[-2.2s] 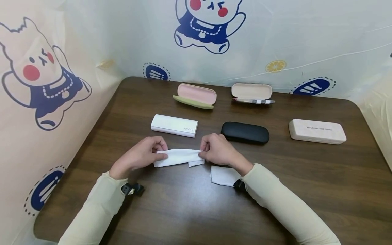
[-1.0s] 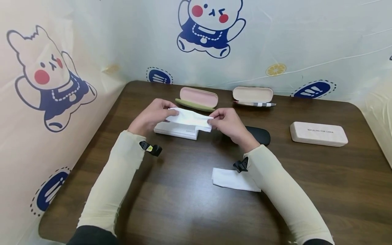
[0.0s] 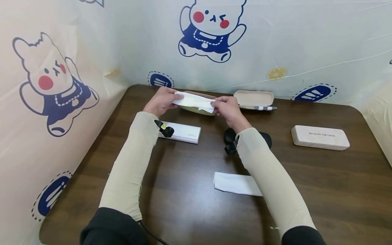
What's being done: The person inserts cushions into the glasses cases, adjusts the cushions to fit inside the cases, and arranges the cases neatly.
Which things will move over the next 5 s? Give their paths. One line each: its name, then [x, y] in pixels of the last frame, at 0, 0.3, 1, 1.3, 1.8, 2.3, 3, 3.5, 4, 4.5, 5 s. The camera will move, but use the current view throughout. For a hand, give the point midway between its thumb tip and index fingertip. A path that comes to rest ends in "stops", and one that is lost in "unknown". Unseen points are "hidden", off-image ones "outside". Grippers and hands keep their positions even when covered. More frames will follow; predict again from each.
folded white cloth: [195, 102] [196, 100] [197, 105] [196, 109] [196, 113] [196, 114] [196, 114] [196, 114] hidden hidden hidden
left hand: [176, 97] [177, 95] [176, 99] [175, 104] [176, 107] [174, 110] [172, 111] [173, 108] [174, 106] [174, 112] [173, 112]
right hand: [205, 103] [207, 102] [207, 105] [206, 108] [206, 111] [207, 112] [206, 113] [205, 111] [205, 109] [205, 116] [206, 118]

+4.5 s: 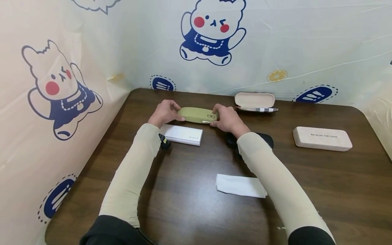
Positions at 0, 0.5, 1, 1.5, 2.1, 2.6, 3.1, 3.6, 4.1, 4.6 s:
folded white cloth: [241, 186] [241, 186] [241, 186] [241, 186] [241, 186] [242, 186] [242, 187] [243, 186] [247, 172] [255, 140]
left hand: [176, 114] [175, 115] [184, 116] [202, 142] [216, 171] [218, 179] [218, 181] [221, 180] [227, 167] [234, 134]
right hand: [206, 118] [208, 120] [219, 120] [233, 139] [250, 165] [253, 178] [258, 184] [261, 185] [263, 170] [272, 137]

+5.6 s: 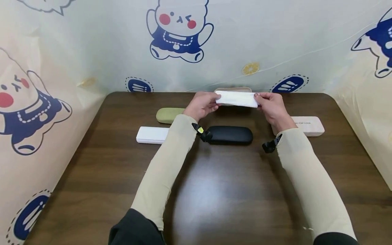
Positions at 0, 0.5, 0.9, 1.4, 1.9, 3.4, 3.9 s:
folded white cloth: [236, 99] [234, 96] [234, 96] [235, 104] [235, 107] stops
plaid glasses case with beige lining: [234, 90] [234, 90] [234, 90] [236, 98] [236, 100] [238, 101] hidden
left hand: [216, 96] [214, 93] [215, 93] [216, 102] [215, 104] [213, 104] unknown
right hand: [249, 94] [246, 90] [245, 90] [245, 98] [245, 103] [245, 103] unknown

